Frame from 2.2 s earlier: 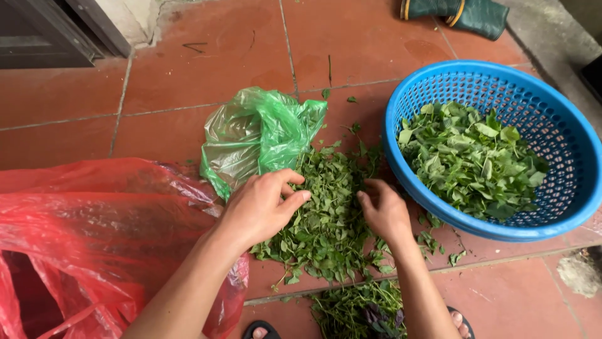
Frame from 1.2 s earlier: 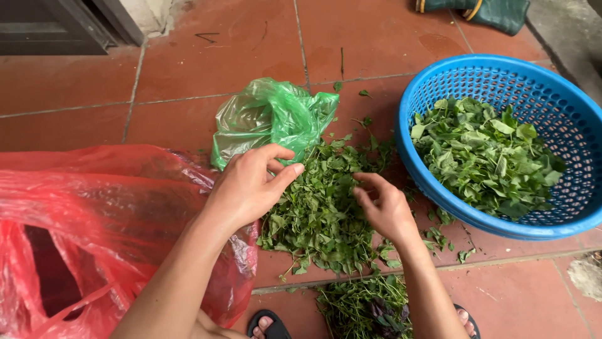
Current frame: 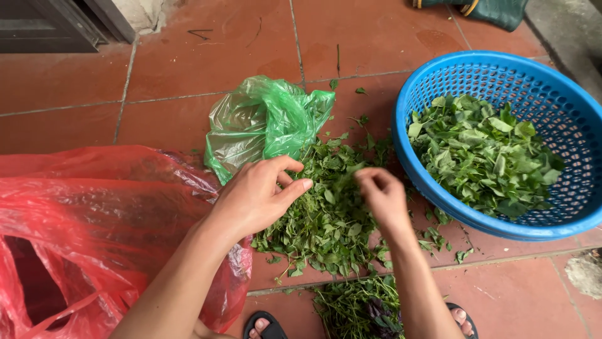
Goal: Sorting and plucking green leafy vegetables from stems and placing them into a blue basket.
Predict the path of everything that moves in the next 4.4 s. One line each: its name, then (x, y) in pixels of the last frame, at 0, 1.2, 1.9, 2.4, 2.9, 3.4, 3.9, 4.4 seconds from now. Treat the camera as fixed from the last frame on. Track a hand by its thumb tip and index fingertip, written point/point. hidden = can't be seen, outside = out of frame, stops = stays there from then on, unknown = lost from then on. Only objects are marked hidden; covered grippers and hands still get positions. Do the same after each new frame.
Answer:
broad green leaf: hidden (363, 219) (383, 227) (426, 175) hidden hidden hidden hidden
small green leafy sprig: hidden hidden hidden hidden (371, 221) (421, 185) hidden hidden
left hand: (301, 182)/(297, 168) (306, 191)/(301, 173) (317, 201)/(312, 180) (321, 207)/(320, 182) (338, 212)/(345, 192) (332, 197)/(338, 198) (311, 190)/(312, 190) (273, 189)/(272, 201)
right hand: (359, 176)/(359, 176) (364, 214)/(367, 194) (389, 222)/(388, 215) (445, 176)/(465, 166) (382, 235)/(381, 231) (429, 179)/(424, 183) (379, 203)/(389, 198) (371, 190)/(378, 173)

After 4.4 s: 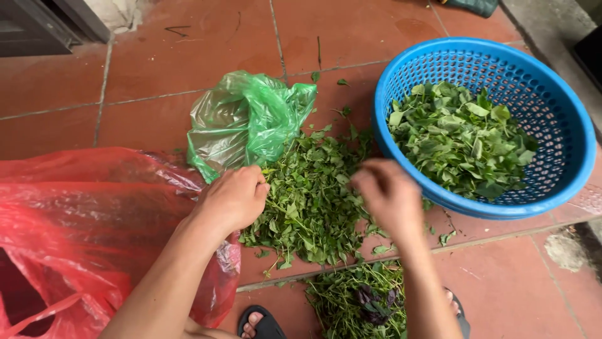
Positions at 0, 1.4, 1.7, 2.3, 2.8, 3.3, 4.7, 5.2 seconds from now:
left hand: (259, 185)/(259, 198) (281, 192)/(274, 176) (282, 189)/(275, 174) (283, 191)/(276, 175) (274, 187)/(267, 168) (270, 182)/(264, 165) (278, 196)/(271, 173) (275, 199)/(268, 178)
right hand: (357, 181)/(364, 165) (343, 185)/(341, 178) (329, 182)/(330, 178) (319, 171)/(321, 157) (321, 155)/(326, 145) (329, 141)/(332, 135) (395, 125)/(401, 107) (328, 159)/(328, 159)

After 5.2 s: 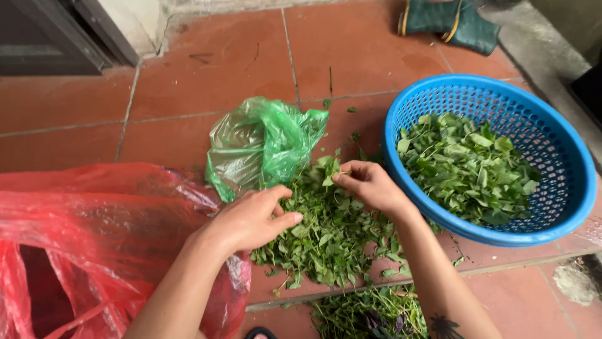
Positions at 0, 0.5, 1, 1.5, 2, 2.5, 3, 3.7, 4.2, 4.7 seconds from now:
green leafy sprig: (328, 170) (332, 207) (317, 200) hidden hidden hidden hidden hidden hidden hidden
left hand: (293, 216)/(285, 195) (293, 211)/(289, 191) (305, 194)/(309, 188) (295, 185)/(295, 177) (295, 189)/(295, 181) (300, 190)/(301, 181) (301, 194)/(301, 182) (311, 203)/(308, 187) (310, 200)/(306, 189) (305, 198)/(302, 186)
right hand: (339, 180)/(339, 180) (342, 191)/(335, 196) (335, 205)/(325, 212) (374, 175)/(375, 167) (348, 207)/(349, 193) (335, 232)/(329, 224) (333, 244)/(327, 231) (342, 233)/(337, 222) (357, 201)/(356, 189) (349, 207)/(349, 199)

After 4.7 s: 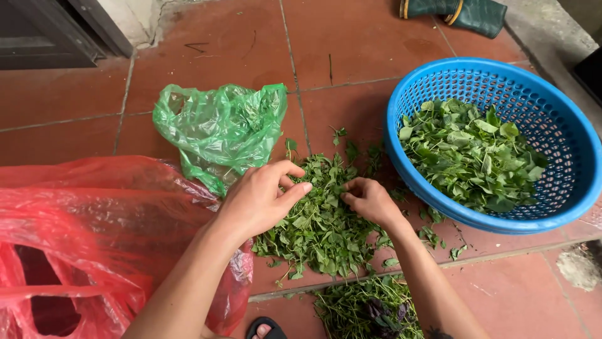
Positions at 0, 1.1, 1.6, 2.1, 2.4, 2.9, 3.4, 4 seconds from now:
left hand: (301, 188)/(298, 176) (301, 187)/(298, 174) (304, 190)/(300, 178) (303, 190)/(299, 179) (301, 190)/(299, 179) (301, 191)/(299, 179) (303, 193)/(301, 181) (304, 201)/(304, 184)
right hand: (348, 196)/(349, 188) (356, 201)/(357, 188) (363, 200)/(364, 190) (357, 194)/(359, 191) (329, 223)/(328, 210) (337, 226)/(331, 211) (339, 248)/(332, 239) (356, 229)/(351, 218)

